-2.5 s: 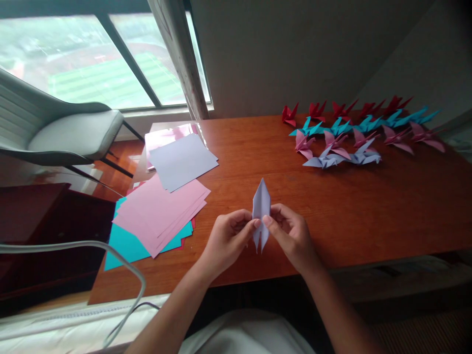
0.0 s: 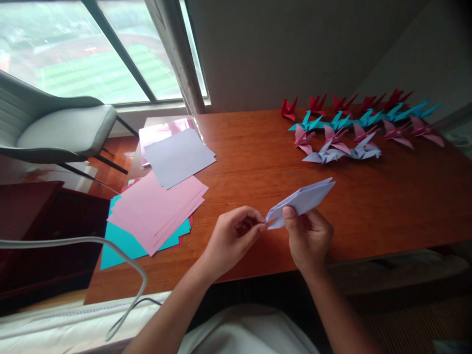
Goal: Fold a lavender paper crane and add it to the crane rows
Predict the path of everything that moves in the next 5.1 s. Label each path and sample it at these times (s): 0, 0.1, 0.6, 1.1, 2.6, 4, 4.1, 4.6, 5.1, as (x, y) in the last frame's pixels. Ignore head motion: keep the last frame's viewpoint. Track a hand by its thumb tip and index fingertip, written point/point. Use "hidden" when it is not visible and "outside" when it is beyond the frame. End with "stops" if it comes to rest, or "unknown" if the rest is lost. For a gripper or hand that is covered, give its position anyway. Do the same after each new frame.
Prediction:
partly folded lavender paper crane: (299, 202) (299, 202) (299, 202) (300, 202) (299, 209) (274, 208) (277, 208) (280, 206) (285, 201)
left hand: (267, 227)/(264, 227) (270, 228)/(266, 226) (267, 226)/(263, 226) (262, 224)/(260, 216) (255, 220)/(260, 219) (264, 228)/(261, 247) (265, 230)/(263, 247) (267, 234)/(266, 244) (266, 237)/(266, 238)
right hand: (284, 208)/(285, 222) (283, 209)/(284, 223) (281, 211)/(281, 220) (284, 210)/(284, 216) (287, 214)/(289, 215) (266, 217)/(267, 222) (267, 216)/(268, 220) (269, 213)/(273, 219) (275, 208)/(278, 215)

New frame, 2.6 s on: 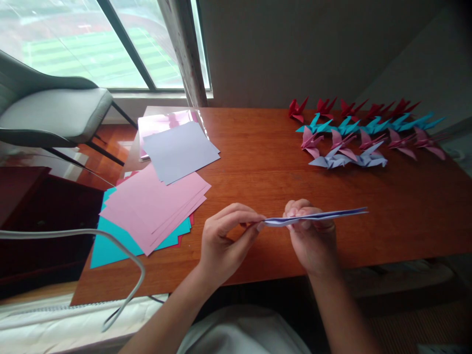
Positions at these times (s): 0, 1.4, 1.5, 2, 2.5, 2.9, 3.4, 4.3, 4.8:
partly folded lavender paper crane: (311, 216) (282, 212) (284, 212) (287, 210) (293, 205) (291, 204) (292, 205) (286, 209) (301, 202)
left hand: (263, 225)/(269, 224) (271, 232)/(266, 252) (271, 234)/(268, 252) (273, 239)/(271, 249) (271, 242)/(271, 243) (277, 236)/(269, 245) (278, 239)/(266, 252) (276, 236)/(264, 253) (279, 229)/(273, 239)
right hand: (298, 220)/(299, 222) (273, 221)/(273, 226) (274, 220)/(274, 224) (277, 217)/(280, 223) (282, 212)/(285, 220) (278, 213)/(280, 218) (282, 212)/(282, 214) (277, 213)/(279, 217) (293, 202)/(295, 211)

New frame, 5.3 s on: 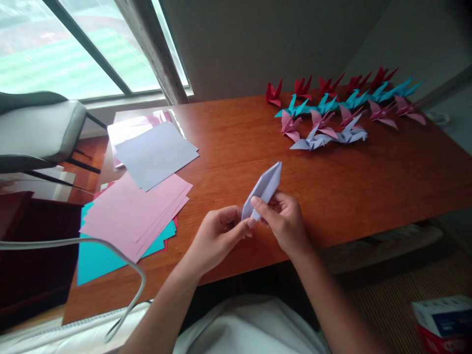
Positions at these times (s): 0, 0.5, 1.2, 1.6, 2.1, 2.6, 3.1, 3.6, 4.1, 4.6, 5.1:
partly folded lavender paper crane: (262, 193) (264, 192) (268, 193) (276, 191) (273, 190) stops
left hand: (259, 220)/(253, 234) (258, 222)/(252, 233) (256, 220)/(253, 235) (250, 214)/(251, 229) (253, 217)/(249, 231) (254, 221)/(250, 233) (255, 220)/(255, 237) (256, 226)/(255, 236) (258, 232)/(259, 243) (255, 223)/(246, 233) (254, 223)/(250, 234)
right hand: (250, 202)/(258, 210) (254, 200)/(259, 210) (260, 195)/(266, 205) (270, 189)/(274, 201) (265, 191)/(269, 202) (267, 191)/(270, 202) (263, 195)/(267, 204) (264, 194)/(268, 204) (268, 191)/(272, 201) (263, 193)/(267, 203) (264, 193)/(269, 203)

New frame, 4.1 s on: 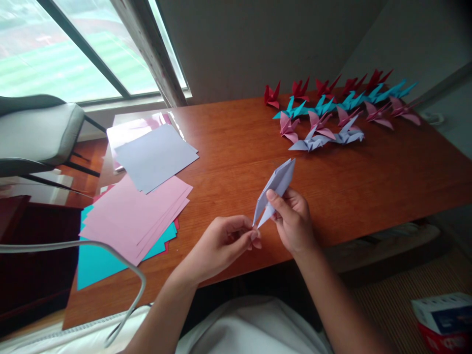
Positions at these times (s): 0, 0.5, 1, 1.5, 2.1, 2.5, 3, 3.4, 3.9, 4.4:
partly folded lavender paper crane: (274, 191) (271, 192) (272, 191) (271, 194) (258, 211) (252, 223) (252, 225) (248, 218) (244, 213) (242, 209)
left hand: (259, 233)/(260, 244) (256, 224)/(247, 234) (255, 224)/(250, 235) (256, 225)/(251, 237) (256, 225)/(246, 244) (254, 224)/(250, 241) (259, 231)/(251, 243) (253, 222)/(250, 235) (253, 219)/(247, 228) (251, 218)/(246, 230)
right hand: (268, 192)/(272, 202) (263, 194)/(268, 203) (264, 194)/(269, 204) (262, 198)/(265, 208) (257, 202)/(262, 215) (247, 212)/(252, 221) (247, 213)/(250, 220) (250, 209)/(250, 214) stops

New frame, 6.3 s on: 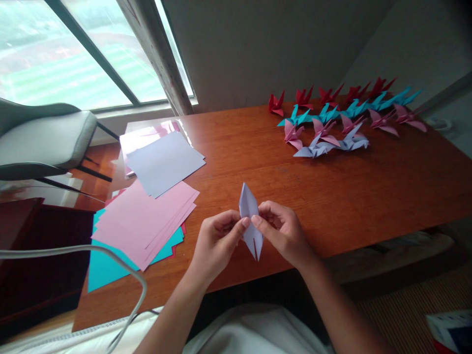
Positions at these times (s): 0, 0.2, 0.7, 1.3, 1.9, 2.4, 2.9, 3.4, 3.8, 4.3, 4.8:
partly folded lavender paper crane: (251, 219) (252, 221) (254, 222) (256, 208) (280, 194) (252, 209) (258, 220) (250, 202) (276, 187) (248, 206) (250, 212)
left hand: (254, 221)/(248, 235) (257, 221)/(250, 235) (260, 226)/(256, 248) (264, 228)/(264, 241) (257, 224)/(262, 226) (261, 229)/(263, 235) (266, 235)/(266, 247) (259, 221)/(262, 229) (255, 222)/(259, 218) (256, 218)/(261, 226) (256, 219)/(265, 231)
right hand: (252, 218)/(253, 224) (253, 217)/(256, 225) (251, 222)/(252, 230) (255, 205)/(261, 220) (283, 186)/(287, 205) (249, 215)/(248, 224) (268, 184)/(248, 198) (249, 201)/(256, 213) (279, 180)/(278, 192) (250, 204)/(251, 201) (261, 199)/(263, 200)

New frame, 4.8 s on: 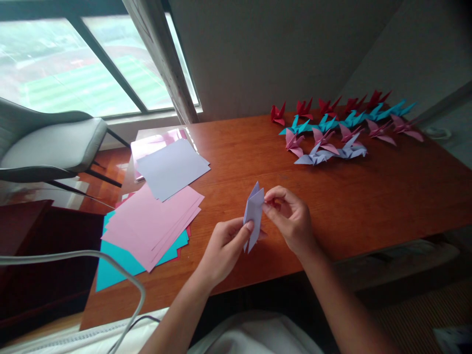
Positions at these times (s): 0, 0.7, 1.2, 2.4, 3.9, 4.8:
left hand: (259, 223)/(268, 235) (256, 222)/(267, 237) (253, 219)/(263, 237) (255, 220)/(262, 235) (251, 220)/(262, 229) (247, 217)/(257, 227)
right hand: (263, 204)/(266, 204) (260, 206)/(259, 205) (257, 210)/(256, 206) (253, 218)/(249, 218) (251, 218)/(246, 220) (252, 217)/(248, 214)

